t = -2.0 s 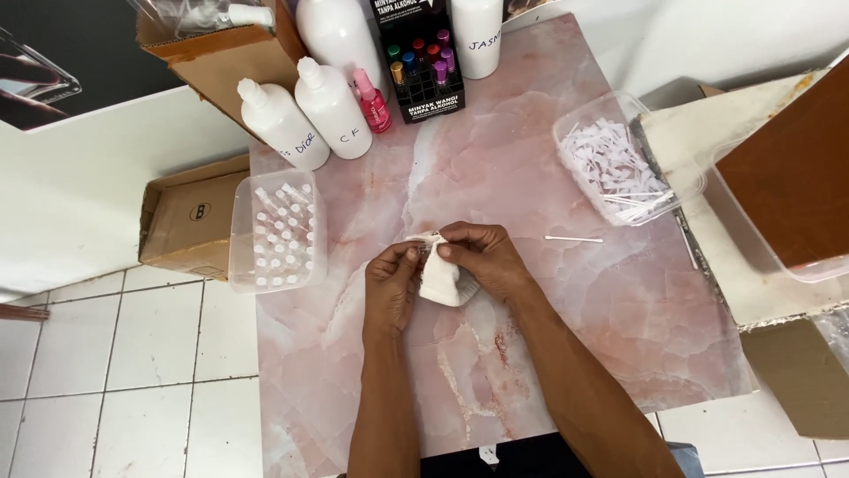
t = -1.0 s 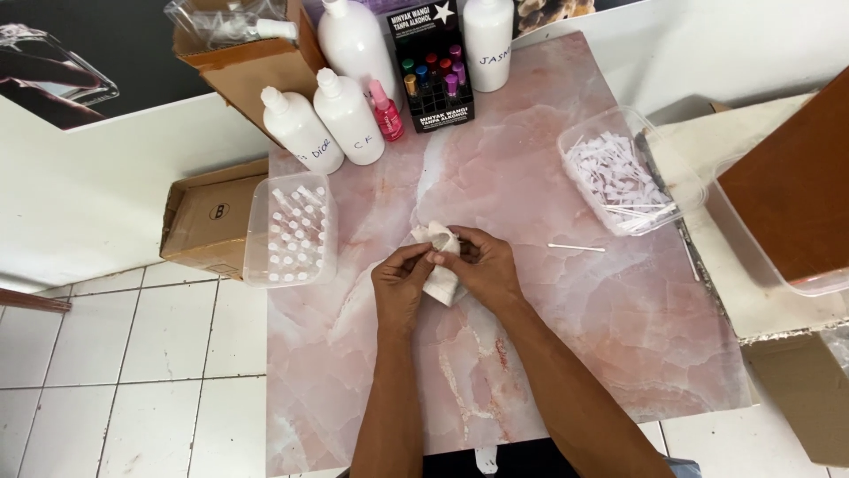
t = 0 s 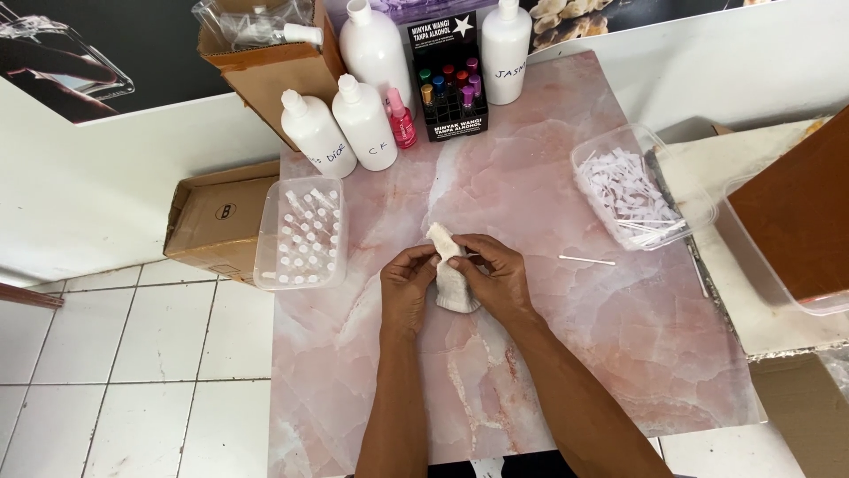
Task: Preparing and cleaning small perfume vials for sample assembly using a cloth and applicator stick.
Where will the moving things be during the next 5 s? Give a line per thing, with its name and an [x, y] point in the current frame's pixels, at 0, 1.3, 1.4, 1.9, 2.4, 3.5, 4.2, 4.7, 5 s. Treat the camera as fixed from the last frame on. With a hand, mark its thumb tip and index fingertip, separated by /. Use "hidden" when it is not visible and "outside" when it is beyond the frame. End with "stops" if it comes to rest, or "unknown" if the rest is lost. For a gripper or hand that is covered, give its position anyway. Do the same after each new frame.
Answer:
left hand: [443, 256]/[438, 246] [436, 250]/[442, 249] [436, 250]/[444, 251] [430, 249]/[443, 267] [433, 247]/[447, 276] [443, 252]/[443, 249] stops
right hand: [449, 259]/[452, 237] [447, 260]/[446, 242] [448, 261]/[445, 247] [448, 263]/[447, 252] [451, 261]/[445, 252] [461, 264]/[446, 258] [458, 262]/[450, 241] stops

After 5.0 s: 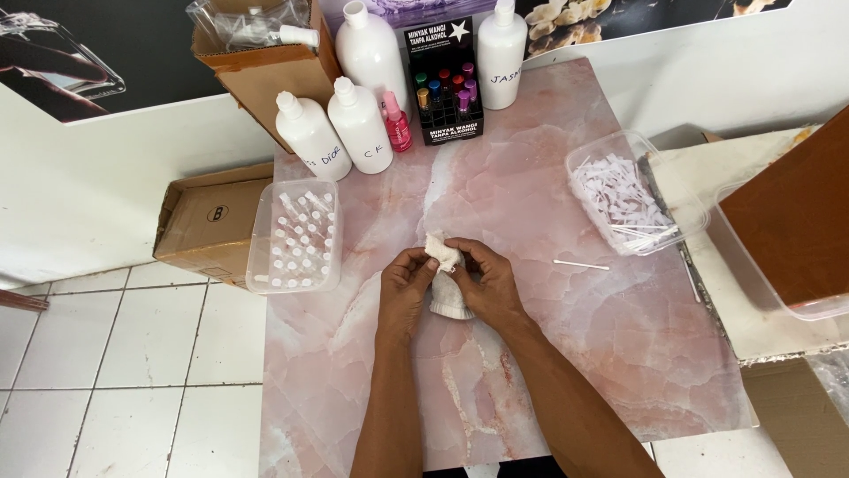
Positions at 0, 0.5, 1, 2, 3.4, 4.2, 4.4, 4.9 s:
white cloth: [447, 281] [447, 282] [445, 283] [450, 291] [462, 298] [449, 290] [449, 288] [458, 282]
right hand: [448, 267]/[445, 244] [448, 266]/[445, 243] [445, 264]/[443, 243] [451, 276]/[442, 265] [449, 283]/[450, 269] [450, 267]/[446, 258] [447, 268]/[442, 261] [457, 255]/[456, 251]

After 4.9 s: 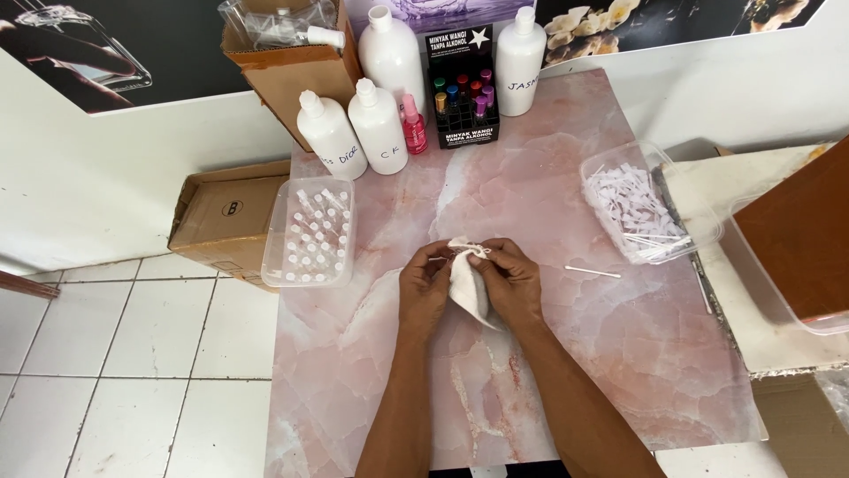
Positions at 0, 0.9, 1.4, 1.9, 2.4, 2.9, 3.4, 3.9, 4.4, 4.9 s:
white cloth: [468, 283] [463, 283] [463, 283] [461, 287] [463, 297] [467, 308] [464, 292] [463, 288] [451, 281] [449, 283]
left hand: [457, 260]/[453, 242] [449, 259]/[458, 262] [458, 265]/[456, 259] [470, 269]/[463, 253] [447, 260]/[466, 269] [441, 259]/[462, 287] [452, 260]/[455, 255] [465, 272]/[462, 258] [457, 268]/[438, 236] [450, 265]/[424, 245]
right hand: [469, 256]/[468, 252] [469, 261]/[466, 258] [476, 253]/[470, 254] [464, 260]/[464, 251] [460, 272]/[462, 258] [455, 273]/[450, 261] [461, 265]/[476, 243] [457, 264]/[455, 256] [460, 264]/[456, 248] [460, 265]/[459, 255]

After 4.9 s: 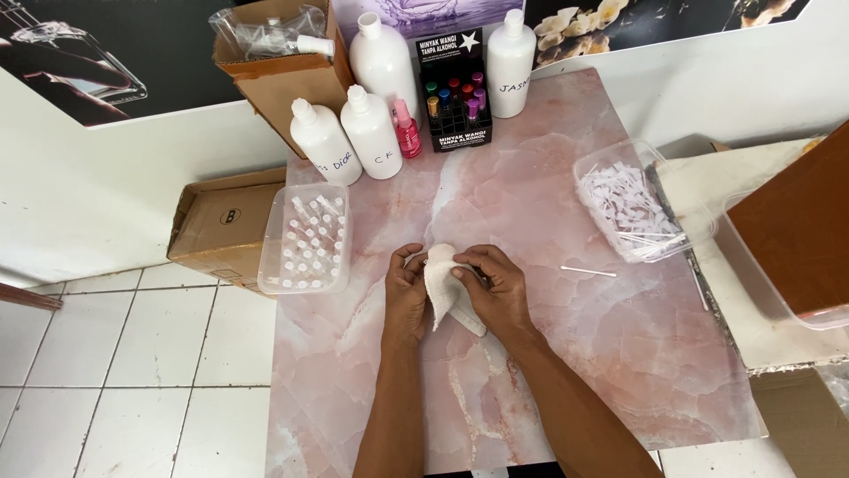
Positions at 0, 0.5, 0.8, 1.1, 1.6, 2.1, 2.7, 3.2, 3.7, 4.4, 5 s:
left hand: [445, 268]/[419, 249] [451, 265]/[450, 266] [448, 268]/[446, 254] [448, 270]/[443, 255] [451, 277]/[446, 262] [462, 278]/[453, 262] [457, 278]/[453, 267] [457, 275]/[450, 257] [452, 267]/[448, 264] [451, 272]/[441, 253] [469, 277]/[457, 261]

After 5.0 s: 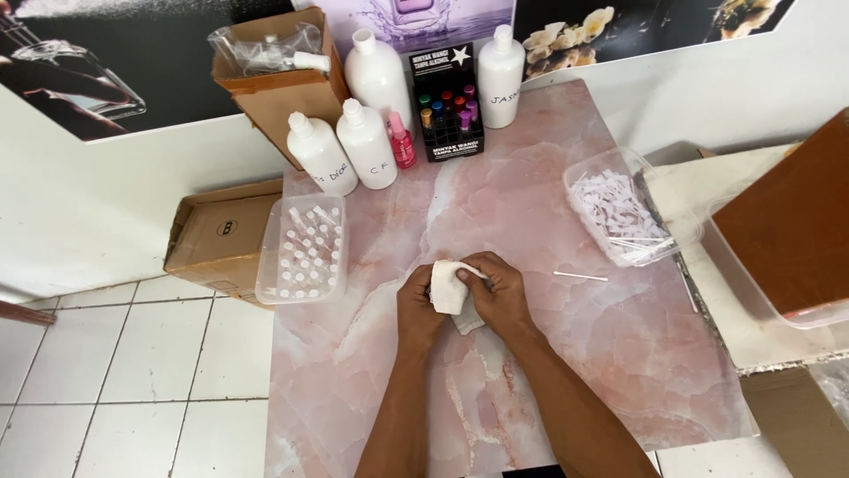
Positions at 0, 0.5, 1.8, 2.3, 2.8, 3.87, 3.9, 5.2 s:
white cloth: [452, 292] [442, 297] [466, 303] [457, 304] [460, 309] [459, 303] [459, 303] [489, 365]
small clear glass vial: hidden hidden hidden hidden hidden [443, 278] [443, 278] [457, 261]
left hand: [466, 283]/[454, 267] [441, 272]/[438, 257] [455, 284]/[454, 269] [443, 278]/[439, 262] [449, 280]/[445, 265] [448, 280]/[444, 267] [446, 280]/[443, 267] [461, 258]/[462, 237]
right hand: [460, 268]/[455, 270] [448, 282]/[441, 269] [460, 278]/[457, 273] [452, 285]/[448, 274] [458, 279]/[452, 274] [457, 282]/[453, 274] [458, 281]/[453, 275] [572, 298]/[577, 284]

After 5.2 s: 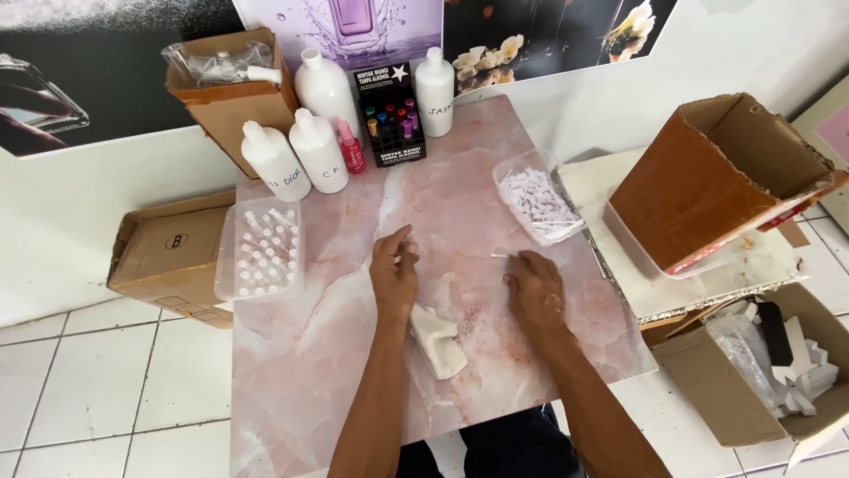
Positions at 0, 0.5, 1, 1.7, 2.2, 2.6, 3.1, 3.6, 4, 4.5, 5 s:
white cotton swab: [508, 256] [461, 251] [442, 252] [441, 252] [431, 247] [429, 248] [427, 250] [428, 246] [423, 248] [427, 249] [432, 256]
left hand: [410, 246]/[409, 227] [422, 249]/[423, 239] [428, 257]/[424, 239] [429, 257]/[418, 238] [425, 252]/[418, 236] [419, 257]/[406, 236] [428, 257]/[414, 243] [426, 256]/[413, 235] [429, 257]/[414, 243] [422, 253]/[418, 236] [430, 257]/[406, 237]
right hand: [507, 275]/[511, 263] [467, 255]/[466, 255] [451, 255]/[454, 257] [445, 263]/[434, 258] [441, 256]/[440, 257] [446, 249]/[442, 252] [434, 255]/[432, 262] [435, 255]/[430, 257] [439, 252]/[433, 253] [438, 256]/[429, 256] [436, 263]/[429, 262]

